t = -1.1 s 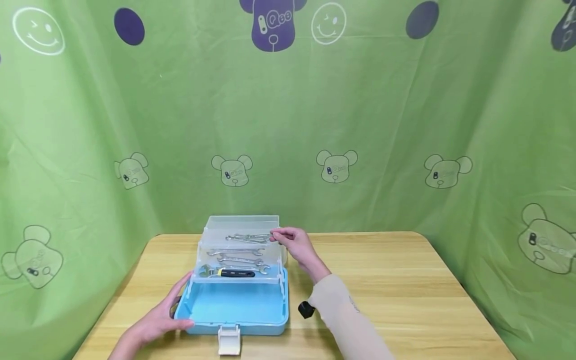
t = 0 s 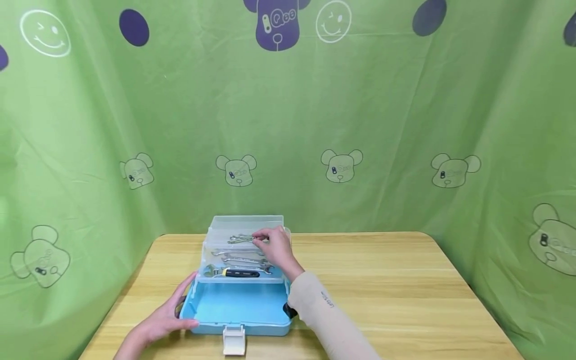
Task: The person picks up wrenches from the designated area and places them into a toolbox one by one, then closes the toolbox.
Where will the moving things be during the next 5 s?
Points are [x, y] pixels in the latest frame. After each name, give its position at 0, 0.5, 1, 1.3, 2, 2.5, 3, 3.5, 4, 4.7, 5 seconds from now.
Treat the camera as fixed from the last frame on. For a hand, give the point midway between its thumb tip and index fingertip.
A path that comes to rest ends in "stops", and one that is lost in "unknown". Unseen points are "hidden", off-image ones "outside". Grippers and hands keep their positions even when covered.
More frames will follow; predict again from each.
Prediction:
right hand: [267, 237] [267, 240] [268, 242] [272, 236] [319, 226] [310, 238] [304, 241] stops

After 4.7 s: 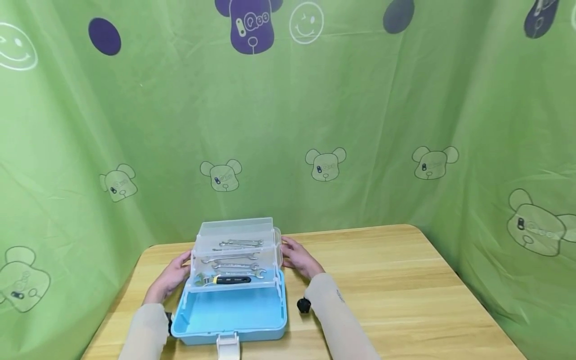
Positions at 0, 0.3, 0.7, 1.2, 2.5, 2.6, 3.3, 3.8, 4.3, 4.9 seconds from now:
left hand: [212, 255] [211, 253] [207, 250] [204, 239] [197, 236] [197, 237] [194, 242] [193, 251] unknown
right hand: [294, 239] [294, 237] [294, 233] [294, 229] [291, 219] [290, 219] [287, 231] [287, 240] [290, 254] [290, 265]

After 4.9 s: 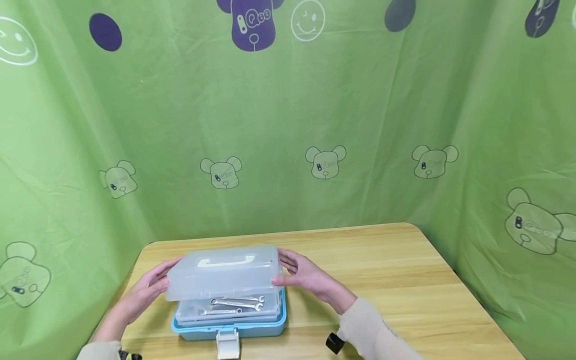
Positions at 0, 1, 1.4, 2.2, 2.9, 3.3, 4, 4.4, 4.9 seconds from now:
blue toolbox with clear lid: [228, 294] [228, 297] [228, 298] [233, 271] [233, 267] stops
left hand: [191, 268] [192, 289] [193, 290] [207, 263] [213, 257] [229, 257] stops
right hand: [290, 262] [291, 284] [291, 285] [289, 260] unknown

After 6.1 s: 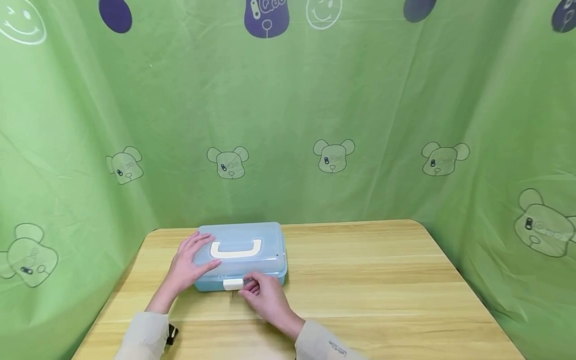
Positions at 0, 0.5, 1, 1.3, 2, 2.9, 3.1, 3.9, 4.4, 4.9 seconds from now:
right hand: [255, 286] [252, 280] [251, 280] [250, 280] [249, 275] [252, 280] [252, 279] [254, 279] [254, 278] [255, 268]

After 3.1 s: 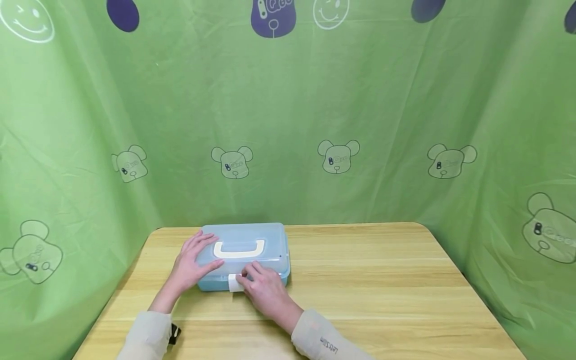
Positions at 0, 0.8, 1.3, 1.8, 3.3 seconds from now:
right hand: [255, 280] [257, 280] [257, 279] [258, 268] [259, 268]

